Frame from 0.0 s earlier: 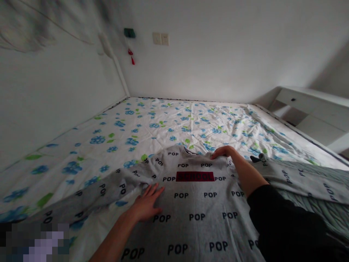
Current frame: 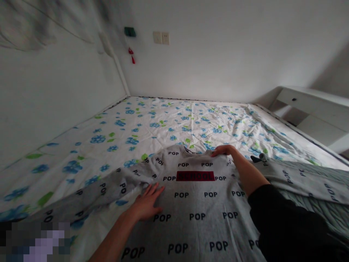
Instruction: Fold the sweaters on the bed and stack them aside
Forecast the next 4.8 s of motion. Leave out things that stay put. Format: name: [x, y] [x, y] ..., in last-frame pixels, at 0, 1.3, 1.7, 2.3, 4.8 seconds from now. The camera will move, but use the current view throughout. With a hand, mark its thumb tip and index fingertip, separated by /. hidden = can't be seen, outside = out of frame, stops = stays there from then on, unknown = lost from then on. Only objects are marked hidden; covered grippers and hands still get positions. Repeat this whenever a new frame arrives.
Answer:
left hand: [159, 211]/[163, 188] [159, 207]/[163, 187] [159, 208]/[163, 187] [160, 211]/[164, 188] [161, 187]/[159, 175]
right hand: [211, 155]/[214, 155] [242, 158]/[243, 158] [214, 152]/[215, 147] [211, 148]/[212, 149] unknown

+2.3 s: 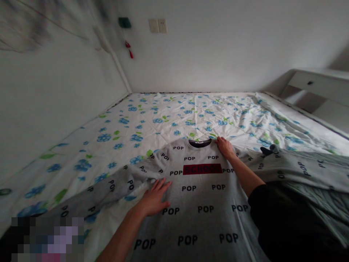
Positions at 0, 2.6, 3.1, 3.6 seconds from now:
left hand: [167, 204]/[170, 182] [166, 182]/[164, 170] [161, 181]/[160, 170] [158, 183]/[164, 173]

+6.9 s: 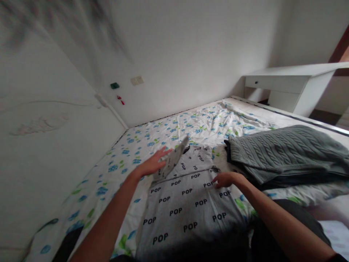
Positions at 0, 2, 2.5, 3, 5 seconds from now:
right hand: [217, 189]/[213, 185] [206, 163]/[206, 164] [207, 159]/[204, 156] [209, 161]/[206, 160] unknown

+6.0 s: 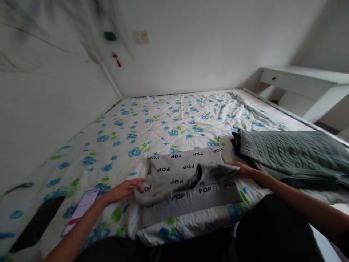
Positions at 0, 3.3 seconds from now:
right hand: [227, 167]/[225, 164] [230, 172]/[231, 170]

